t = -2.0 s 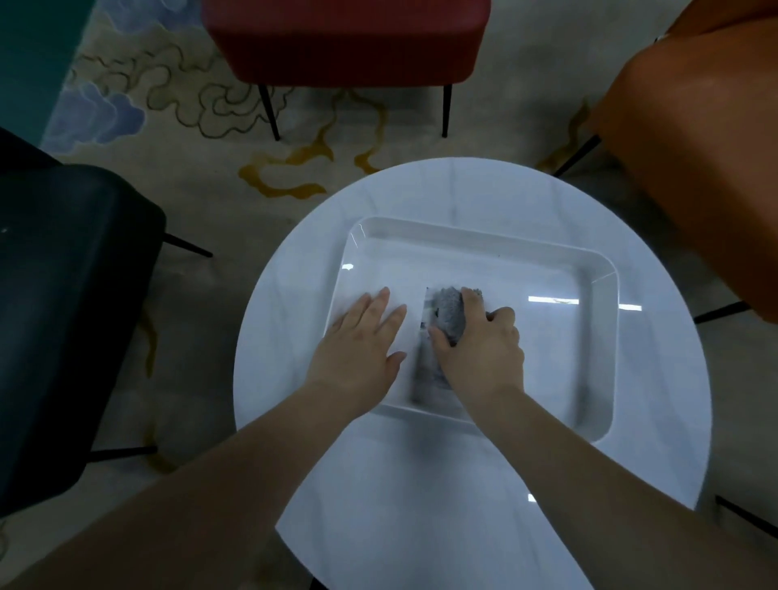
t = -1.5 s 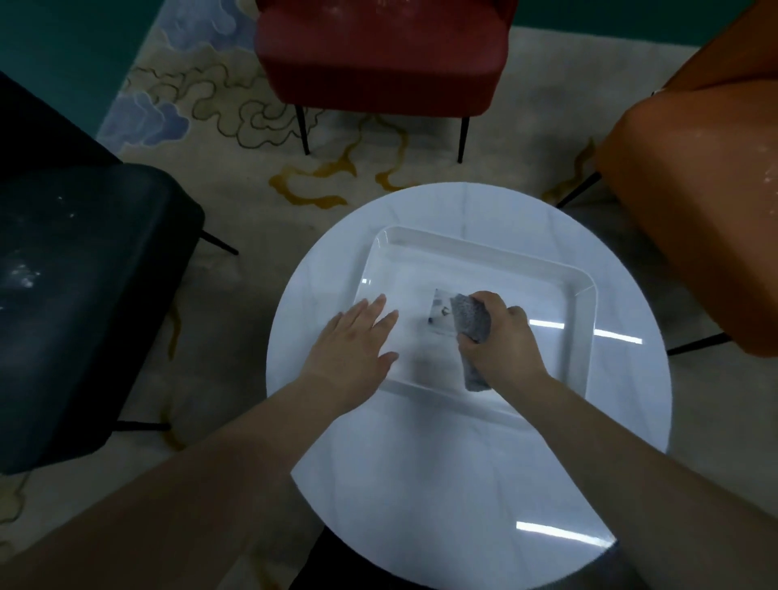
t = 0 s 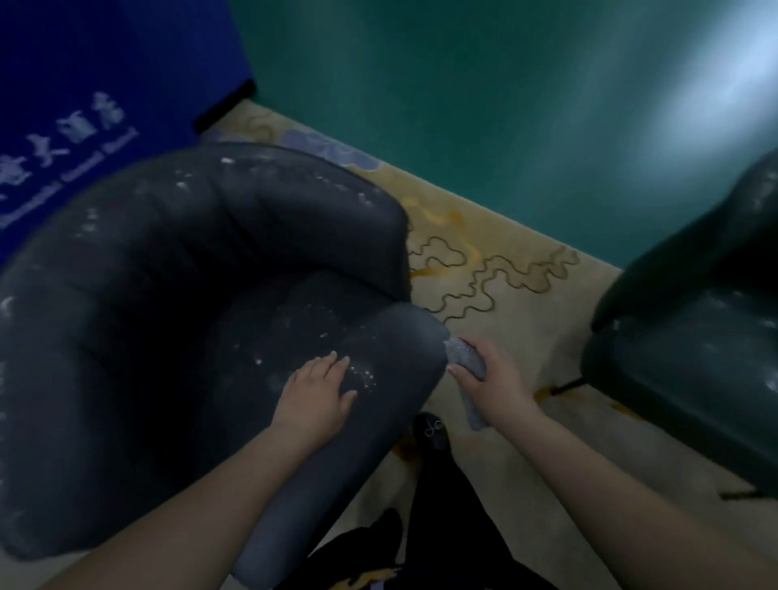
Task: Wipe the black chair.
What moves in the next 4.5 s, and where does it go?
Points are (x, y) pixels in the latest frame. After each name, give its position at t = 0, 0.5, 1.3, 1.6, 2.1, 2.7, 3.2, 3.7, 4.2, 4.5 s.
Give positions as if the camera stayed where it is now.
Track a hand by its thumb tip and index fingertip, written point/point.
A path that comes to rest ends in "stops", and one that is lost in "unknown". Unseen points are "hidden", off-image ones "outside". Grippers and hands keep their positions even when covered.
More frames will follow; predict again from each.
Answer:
small gray rag: (467, 371) (365, 289) (251, 340) (217, 349) (204, 374) (225, 382) (227, 376) (232, 395) (228, 389) (242, 384)
left hand: (355, 387)/(343, 351) (270, 376)/(241, 359) (228, 398)/(205, 390) (226, 406)/(192, 407) (226, 408)/(189, 407) (231, 414)/(192, 413) (236, 422)/(196, 418) (230, 431)/(198, 430) (240, 439)/(207, 436) (243, 452)/(212, 435)
right hand: (449, 363)/(459, 337) (349, 291)/(342, 266) (246, 348)/(231, 330) (217, 355)/(204, 340) (204, 376)/(195, 372) (228, 378)/(211, 380) (229, 373)/(217, 373) (221, 402)/(220, 397) (224, 390)/(222, 389) (238, 387)/(228, 378)

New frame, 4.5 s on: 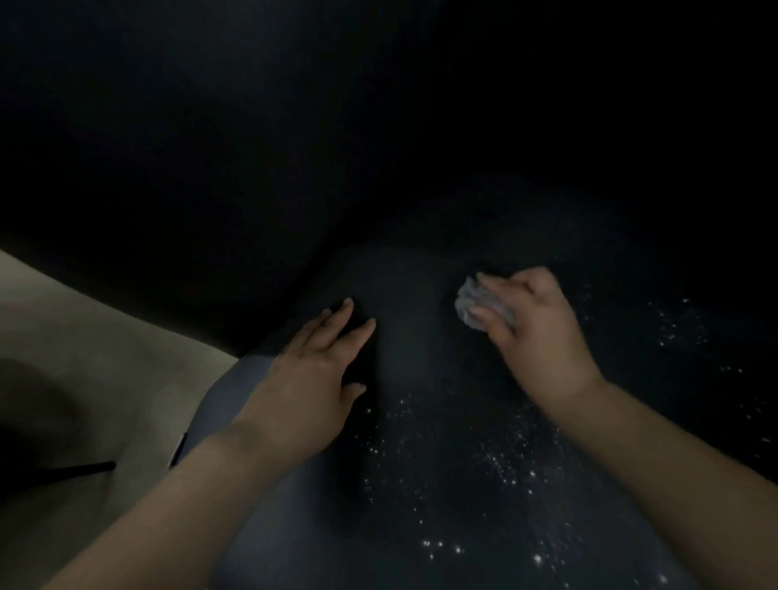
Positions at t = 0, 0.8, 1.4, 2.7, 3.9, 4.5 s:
small gray rag: (483, 304) (429, 331) (356, 480) (495, 522) (583, 382) (562, 353)
left hand: (367, 378)/(375, 305) (317, 487)/(318, 368) (331, 521)/(325, 393) (403, 536)/(402, 401) (476, 443)/(464, 329) (508, 392)/(483, 284)
right hand: (481, 304)/(487, 274) (423, 332)/(411, 322) (338, 503)/(338, 482) (481, 537)/(473, 507) (580, 392)/(591, 348) (546, 359)/(564, 324)

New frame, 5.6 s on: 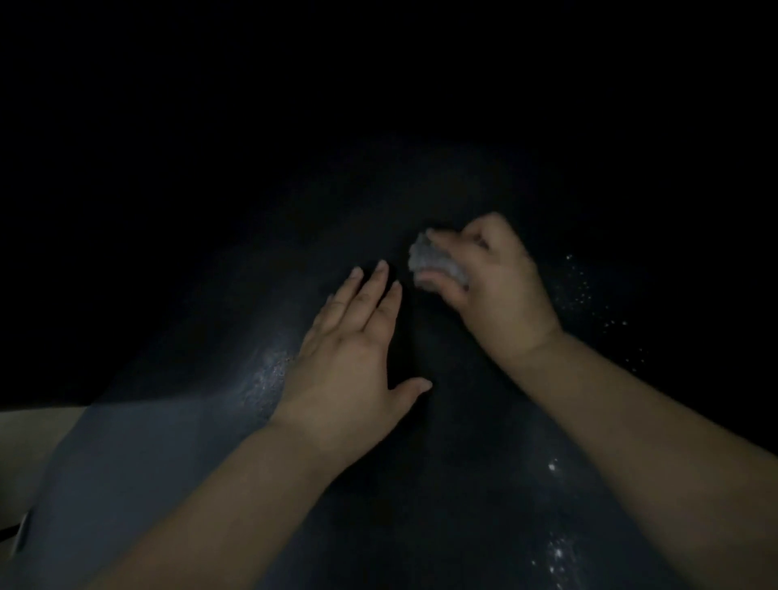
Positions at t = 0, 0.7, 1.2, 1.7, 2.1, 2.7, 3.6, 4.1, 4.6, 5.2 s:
small gray rag: (435, 260) (533, 212) (611, 273) (624, 225) (602, 186) (572, 220) (642, 342) (649, 396) (596, 449) (545, 437)
left hand: (434, 375)/(395, 265) (444, 371)/(411, 263) (507, 364)/(474, 249) (522, 352)/(496, 235) (514, 356)/(498, 236) (510, 357)/(495, 236) (522, 390)/(548, 300) (494, 433)/(522, 335) (485, 476)/(511, 376) (480, 505)/(506, 404)
right hand: (424, 274)/(436, 235) (523, 212)/(518, 206) (607, 271)/(617, 245) (611, 236)/(639, 199) (612, 173)/(600, 182) (589, 226)/(572, 216) (658, 361)/(648, 326) (661, 420)/(661, 374) (601, 476)/(601, 428) (561, 451)/(553, 409)

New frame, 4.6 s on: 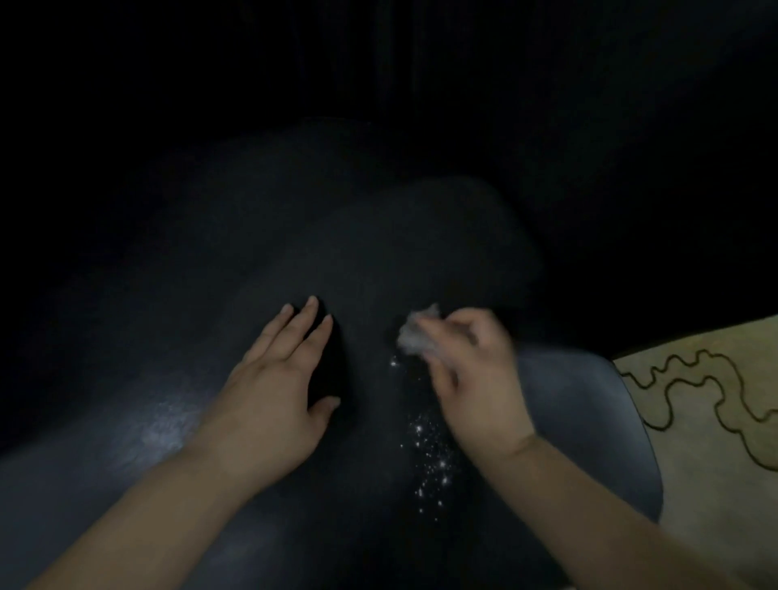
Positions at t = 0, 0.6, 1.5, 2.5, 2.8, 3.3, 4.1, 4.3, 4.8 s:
small gray rag: (421, 333) (375, 339) (384, 366) (473, 373) (359, 381) (390, 335) (277, 411) (338, 388) hidden
left hand: (342, 392)/(329, 301) (346, 418)/(333, 325) (333, 464)/(322, 371) (295, 479)/(301, 386) (317, 478)/(309, 380) (359, 420)/(344, 324) (218, 453)/(203, 370) (169, 488)/(150, 392) unknown
right hand: (434, 353)/(416, 314) (390, 345)/(374, 315) (398, 380)/(382, 348) (476, 382)/(475, 356) (375, 393)/(357, 361) (406, 351)/(391, 312) (287, 433)/(272, 393) (347, 403)/(330, 360) unknown

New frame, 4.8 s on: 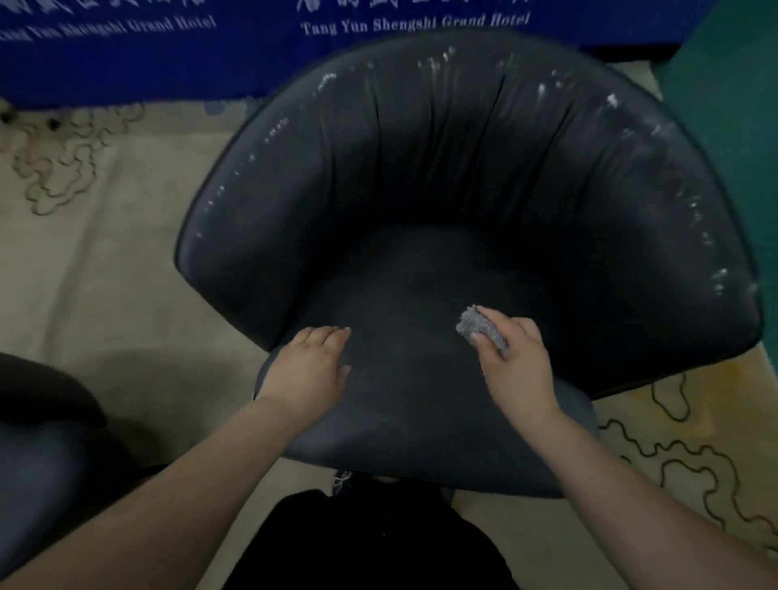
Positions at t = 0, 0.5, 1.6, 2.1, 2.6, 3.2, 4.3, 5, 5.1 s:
small gray rag: (481, 328) (401, 299) (263, 205) (225, 221) (225, 215) (239, 189) (275, 173) (272, 141) (299, 150)
left hand: (349, 358)/(347, 315) (240, 314)/(250, 267) (174, 190)/(196, 154) (204, 209)/(234, 154) (204, 203)/(236, 154) (208, 201)/(241, 145) (219, 175)/(248, 121) (245, 162)/(276, 103) (251, 156)/(284, 97)
right hand: (475, 335)/(477, 307) (393, 303)/(402, 277) (252, 205)/(272, 185) (219, 222)/(242, 203) (222, 217)/(242, 196) (234, 193)/(254, 171) (270, 174)/(293, 159) (269, 147)/(286, 124) (294, 153)/(316, 137)

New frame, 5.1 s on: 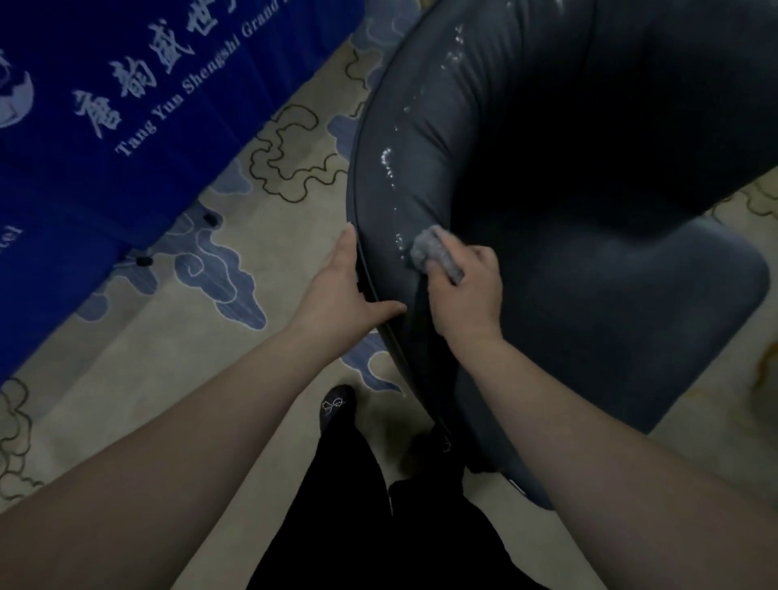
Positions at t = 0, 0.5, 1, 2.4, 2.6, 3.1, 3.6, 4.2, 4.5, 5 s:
small gray rag: (435, 253) (401, 243) (397, 214) (414, 145) (419, 146) (382, 154) (403, 188) (419, 115) (409, 128) (425, 90)
left hand: (405, 306)/(356, 220) (375, 271)/(367, 181) (372, 245)/(367, 155) (376, 201)/(365, 106) (374, 202)/(363, 109) (368, 176)/(374, 83) (364, 153)/(382, 65) (380, 121)/(405, 66) (383, 121)/(397, 42) (391, 109)/(412, 25)
right hand: (436, 259)/(440, 225) (402, 249)/(407, 212) (398, 220)/(407, 183) (407, 150)/(418, 114) (418, 156)/(421, 116) (372, 161)/(380, 131) (394, 201)/(401, 167) (409, 121)/(421, 94) (400, 137)/(409, 106) (415, 96)/(429, 65)

